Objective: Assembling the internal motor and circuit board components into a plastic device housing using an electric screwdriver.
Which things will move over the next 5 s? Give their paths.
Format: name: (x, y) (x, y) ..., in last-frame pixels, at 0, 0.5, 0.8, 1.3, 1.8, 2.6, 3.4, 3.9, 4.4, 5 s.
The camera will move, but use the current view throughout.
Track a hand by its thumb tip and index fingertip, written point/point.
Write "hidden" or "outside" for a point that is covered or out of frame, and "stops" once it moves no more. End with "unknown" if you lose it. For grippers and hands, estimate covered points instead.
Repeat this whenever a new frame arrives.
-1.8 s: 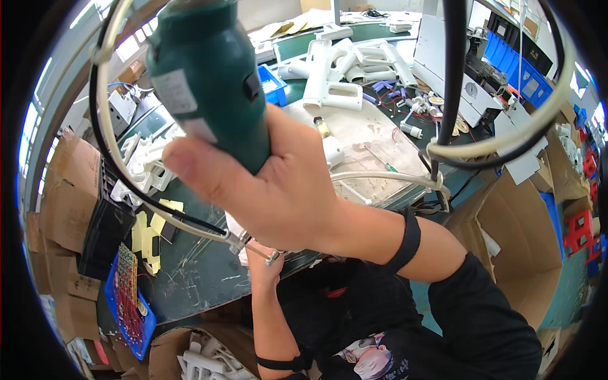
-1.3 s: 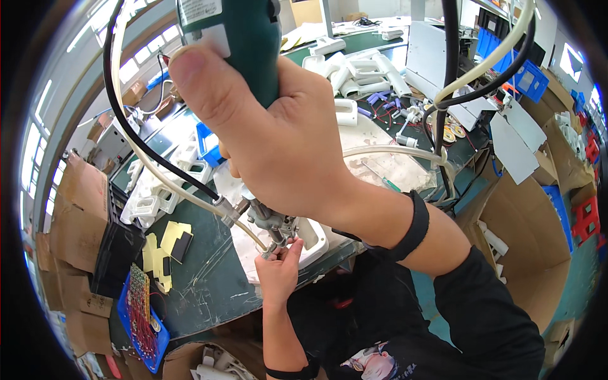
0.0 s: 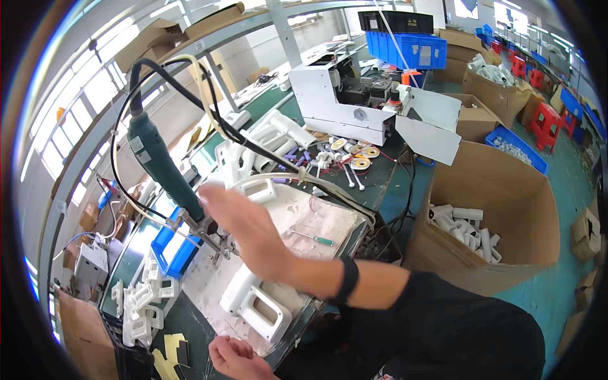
white housing cover half: (249, 296) (249, 296) (249, 296) (249, 296) (249, 296) (257, 291) (252, 300) (175, 336) outside hidden
white housing base half: hidden hidden hidden hidden hidden hidden (267, 328) (260, 314) (271, 306) (273, 294)
small dark screws: hidden hidden (330, 283) (377, 76) hidden hidden hidden hidden hidden hidden
left hand: (221, 337)/(224, 334) (305, 284)/(302, 274) (279, 300)/(271, 277) (197, 347)/(189, 331) (196, 359)/(191, 349) (262, 297)/(246, 279) (256, 309)/(245, 289) (165, 321)/(164, 307) outside unknown
right hand: (213, 215)/(201, 196) (292, 276)/(275, 287) (321, 255)/(307, 260) (388, 59)/(375, 55) (344, 24)/(343, 29) (283, 274)/(277, 246) (283, 290)/(275, 262) (285, 284)/(277, 260) (294, 273)/(283, 249) (296, 260)/(285, 237)

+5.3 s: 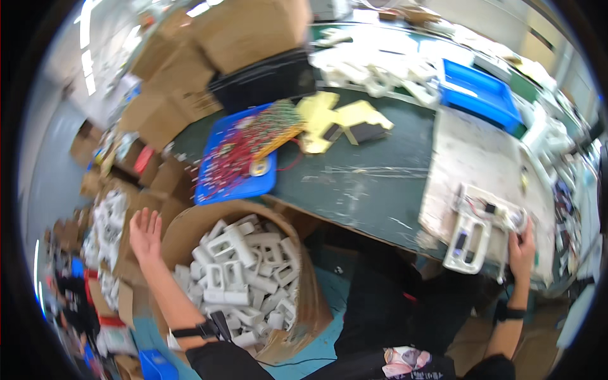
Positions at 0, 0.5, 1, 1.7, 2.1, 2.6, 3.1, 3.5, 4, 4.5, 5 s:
white housing base half: (478, 220) (465, 214) (465, 216) (465, 216) (465, 215) (459, 209) (463, 216) (467, 230) (452, 209) (435, 209) (449, 219)
wired motor and circuit board assembly: (492, 209) (492, 209) (492, 209) (492, 209) (488, 206) (514, 183) (511, 111) (455, 150) stops
left hand: (132, 217)/(138, 212) (432, 212)/(436, 175) (436, 207)/(445, 178) (446, 203)/(452, 176) (458, 195)/(459, 174) (491, 123)/(487, 115) (495, 63)/(484, 57) (437, 145)/(429, 132) (436, 239)/(417, 207) (424, 236)/(406, 207) (428, 244)/(408, 211)
right hand: (512, 232)/(525, 214) (504, 234)/(512, 221) (512, 232)/(526, 216) (514, 241)/(520, 234) (463, 248)/(472, 254) (460, 245)/(465, 250) (462, 263)/(467, 259) (470, 274)/(475, 277) (472, 253)/(477, 255) (505, 225)/(507, 229) (500, 212)/(500, 204)

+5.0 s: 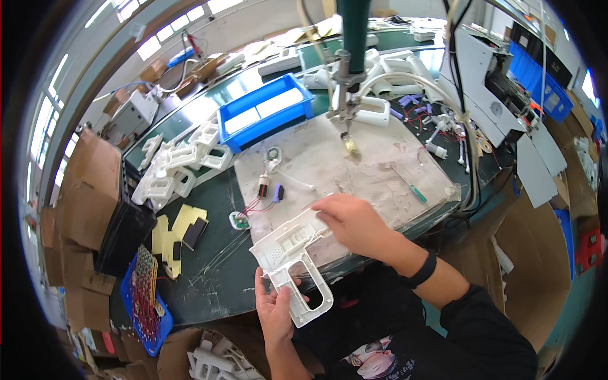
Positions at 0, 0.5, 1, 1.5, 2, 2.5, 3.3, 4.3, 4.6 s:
white housing base half: (293, 252) (210, 342) outside hidden hidden hidden hidden hidden hidden
wired motor and circuit board assembly: (263, 188) (263, 188) (263, 188) (263, 188) (263, 188) (263, 188) (263, 188) (263, 192) (248, 195)
white housing base half: hidden hidden hidden hidden (149, 191) (153, 189) (141, 210) (300, 245) (300, 245)
left hand: (284, 288)/(258, 270) (233, 372)/(219, 365) unknown
right hand: (320, 219)/(318, 210) (340, 243)/(338, 242) (337, 244)/(339, 243) (339, 248)/(341, 247) (332, 262)/(334, 259) (330, 271)/(334, 263) (325, 266)/(330, 258) (347, 243)/(350, 219) (349, 241)/(353, 215)

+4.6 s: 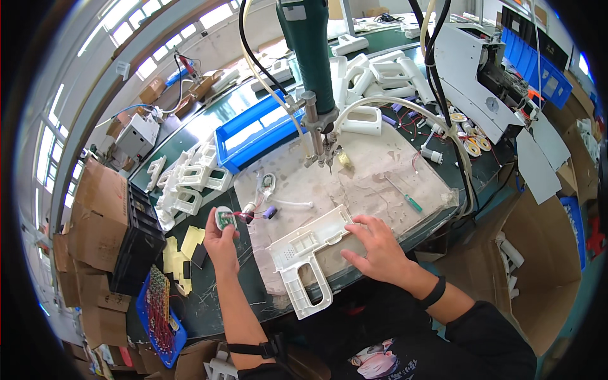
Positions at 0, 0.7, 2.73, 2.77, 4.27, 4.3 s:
wired motor and circuit board assembly: (248, 215) (250, 256) (295, 244) stops
left hand: (230, 226)/(216, 208) (175, 226)/(171, 197) (255, 261)/(254, 262) (255, 261)/(254, 262) (270, 273)/(259, 254) (271, 273)/(259, 254)
right hand: (347, 254)/(350, 228) (298, 263)/(289, 226) (313, 248)/(305, 233) (312, 249)/(305, 234) (364, 229)/(367, 217) (364, 230)/(366, 217)

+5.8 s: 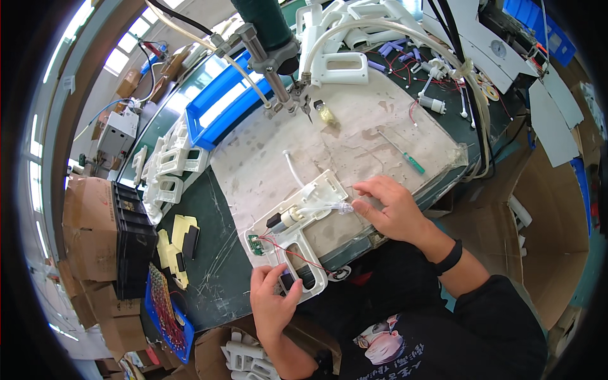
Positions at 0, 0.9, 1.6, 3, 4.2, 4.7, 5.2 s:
wired motor and circuit board assembly: (276, 220) (278, 220) (298, 220) (298, 211) stops
left hand: (296, 283)/(282, 267) (280, 246)/(271, 231) (305, 195)/(300, 187) (315, 195)/(316, 185) (324, 189)/(324, 183) stops
right hand: (356, 207)/(358, 188) (350, 289)/(367, 274) (365, 223)/(360, 210) (342, 183)/(336, 164) (332, 178)/(334, 171) (336, 173)/(342, 175) (336, 172)/(337, 168)

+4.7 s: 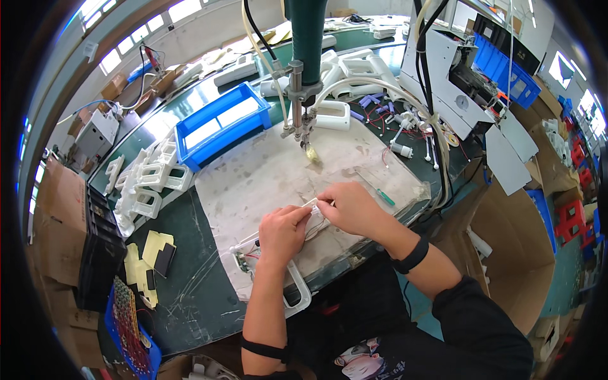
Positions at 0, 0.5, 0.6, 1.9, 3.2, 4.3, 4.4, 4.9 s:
wired motor and circuit board assembly: (280, 237) (281, 237) (282, 238) (295, 226) (302, 221) (303, 224) (302, 224) (297, 225)
left hand: (307, 215)/(308, 211) (308, 216)/(307, 211) (308, 215)/(308, 211) (294, 212)/(292, 204) (303, 213)/(304, 201) (304, 213)/(302, 198) (304, 214)/(302, 199) (291, 207)/(291, 193)
right hand: (321, 201)/(324, 205) (320, 201)/(320, 198) (322, 201)/(321, 197) (335, 209)/(330, 200) (330, 218)/(328, 202) (337, 216)/(331, 202) (336, 216)/(331, 202) (332, 218)/(329, 203)

